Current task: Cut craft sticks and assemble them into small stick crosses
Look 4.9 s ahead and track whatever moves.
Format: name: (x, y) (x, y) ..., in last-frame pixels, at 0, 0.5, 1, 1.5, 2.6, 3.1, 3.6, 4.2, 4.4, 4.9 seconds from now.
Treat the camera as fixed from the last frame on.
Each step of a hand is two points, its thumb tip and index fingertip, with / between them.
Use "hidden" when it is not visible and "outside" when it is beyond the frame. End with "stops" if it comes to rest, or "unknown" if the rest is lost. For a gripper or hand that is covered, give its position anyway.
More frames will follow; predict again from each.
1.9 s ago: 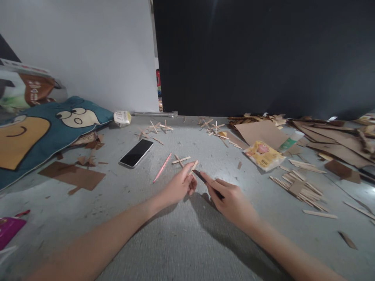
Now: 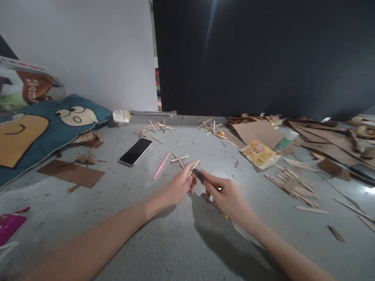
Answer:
yellow and black utility knife: (208, 186) (203, 190) (213, 176) (204, 183) (203, 193) (203, 193) (213, 175) stops
wooden craft stick: (194, 167) (190, 165) (195, 169) (192, 165) (191, 164) (190, 163) (197, 175) stops
left hand: (195, 174)/(200, 163) (193, 168)/(195, 162) (198, 171)/(195, 174) (194, 167)/(191, 171) (194, 167)/(190, 171) (194, 165)/(189, 169) (200, 180)/(197, 178) (201, 184)/(199, 183) (202, 183)/(199, 182) (200, 176)/(198, 180)
right hand: (205, 182)/(196, 172) (199, 183)/(192, 172) (202, 174)/(205, 180) (201, 181)/(202, 191) (196, 180)/(196, 187) (198, 180)/(199, 188) (198, 176)/(200, 179) stops

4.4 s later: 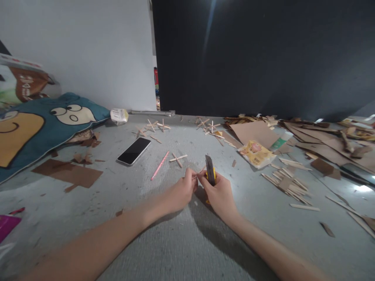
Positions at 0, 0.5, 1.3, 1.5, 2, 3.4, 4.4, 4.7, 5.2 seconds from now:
yellow and black utility knife: (211, 175) (210, 174) (212, 177) (211, 176) (209, 181) stops
wooden craft stick: (197, 175) (196, 174) (194, 164) stops
left hand: (200, 183)/(197, 182) (199, 175)/(197, 179) (192, 168)/(192, 176) (191, 168)/(192, 175) (190, 168)/(192, 176) (189, 172)/(193, 178) (179, 180)/(189, 179) stops
right hand: (200, 174)/(199, 180) (198, 174)/(199, 179) (209, 177)/(203, 171) (210, 176)/(204, 168) (207, 183)/(199, 169) (207, 183)/(200, 169) (204, 186)/(198, 173) (205, 185)/(196, 174) (203, 184)/(195, 175)

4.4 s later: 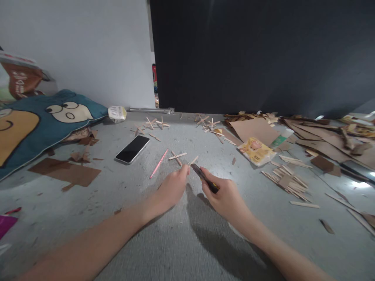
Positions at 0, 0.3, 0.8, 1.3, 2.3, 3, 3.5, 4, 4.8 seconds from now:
yellow and black utility knife: (207, 180) (207, 180) (205, 179) (205, 179) (197, 180) (207, 174) (215, 171) (209, 181) (205, 182)
wooden craft stick: (192, 162) (193, 162) (192, 162) (192, 163) (185, 158) (187, 159) (197, 164) (192, 161) (192, 161)
left hand: (178, 179)/(188, 177) (179, 178)/(189, 177) (179, 179)/(188, 177) (178, 178)/(187, 177) (185, 161)/(184, 175) (189, 163)/(193, 172) (196, 168)/(197, 173) (190, 166)/(188, 169) (190, 164)/(188, 169)
right hand: (204, 184)/(197, 171) (204, 183)/(196, 172) (202, 182)/(194, 173) (201, 182)/(192, 173) (191, 181)/(187, 170) (200, 175)/(199, 168) (205, 170)/(203, 171) (203, 180)/(197, 183) (200, 178)/(196, 184)

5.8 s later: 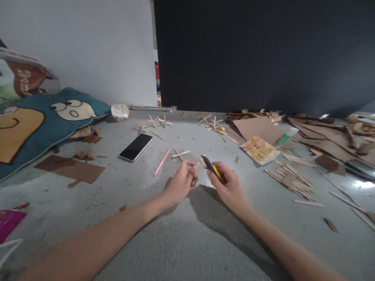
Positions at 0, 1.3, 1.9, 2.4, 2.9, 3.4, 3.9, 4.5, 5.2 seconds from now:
yellow and black utility knife: (215, 171) (214, 181) (209, 178) (209, 178) (214, 169) (208, 176) stops
wooden craft stick: (196, 165) (200, 172) (199, 170) (199, 167) (192, 159) stops
left hand: (198, 165)/(195, 170) (204, 177)/(201, 174) (204, 176)/(204, 175) (200, 172)/(200, 170) (191, 162)/(194, 166) (192, 166)/(197, 163) (190, 175)/(197, 163) (183, 181)/(192, 164) (183, 183)/(191, 168)
right hand: (207, 172)/(206, 172) (214, 180)/(197, 176) (210, 178)/(200, 173) (212, 182)/(200, 176) (211, 171)/(207, 167) (207, 176)/(200, 174) (207, 177)/(203, 183) (203, 176)/(204, 186) (200, 176)/(206, 186)

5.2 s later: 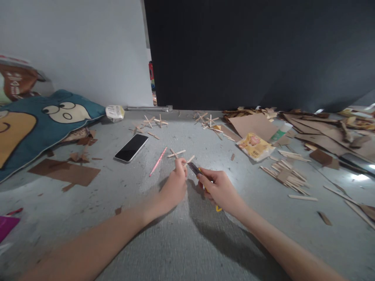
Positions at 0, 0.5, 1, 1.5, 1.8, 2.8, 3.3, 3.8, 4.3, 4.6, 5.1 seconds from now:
yellow and black utility knife: (203, 177) (203, 178) (201, 181) (197, 179) (196, 181) (199, 182) (212, 167) (209, 170) (208, 169) (207, 169) (204, 170)
wooden craft stick: (189, 161) (189, 161) (189, 162) (187, 157) (187, 156) (185, 155) (196, 162) (195, 169) (193, 171) (193, 169) (186, 156)
left hand: (180, 182)/(187, 167) (180, 182)/(186, 168) (182, 179)/(185, 168) (185, 164)/(187, 162) (185, 163)/(187, 162) (187, 158)/(188, 161) (195, 170)/(194, 172) (197, 171)/(197, 174) (196, 171)/(197, 174) (196, 172)/(198, 172) (188, 158)/(191, 161)
right hand: (196, 175)/(201, 185) (194, 175)/(201, 185) (192, 176)/(200, 185) (192, 176)/(193, 183) (191, 176)/(191, 182) (194, 174)/(193, 178) (199, 169)/(202, 169) (197, 170)/(197, 170) stops

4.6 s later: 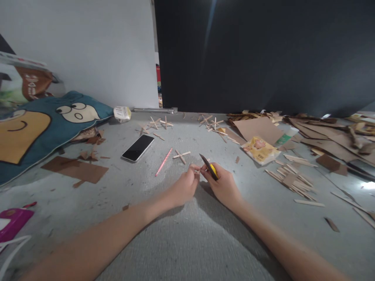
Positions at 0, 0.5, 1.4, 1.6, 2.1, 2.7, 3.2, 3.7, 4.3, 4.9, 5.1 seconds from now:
yellow and black utility knife: (212, 170) (210, 171) (211, 174) (210, 174) (209, 175) (209, 177) (209, 182) (204, 184) (208, 174) stops
wooden craft stick: (198, 170) (192, 157) (196, 160) (196, 159) (196, 160) (196, 160) (196, 161) (192, 155) (197, 159) (196, 162) (196, 163)
left hand: (202, 173)/(203, 173) (194, 159)/(197, 162) (193, 164)/(198, 167) (194, 164)/(198, 167) (185, 173)/(194, 171) (181, 175)/(192, 172) (183, 174)/(193, 171) (191, 161)/(192, 170) (193, 161)/(194, 165) (191, 163)/(190, 168) (190, 163)/(190, 168)
right hand: (202, 170)/(202, 173) (202, 173)/(202, 172) (208, 174)/(202, 170) (208, 174)/(202, 169) (208, 177)/(202, 168) (205, 173)/(206, 183) (201, 172)/(200, 180) (198, 174)/(196, 178) (207, 173)/(201, 166) (206, 176)/(201, 170) (205, 176)/(200, 170)

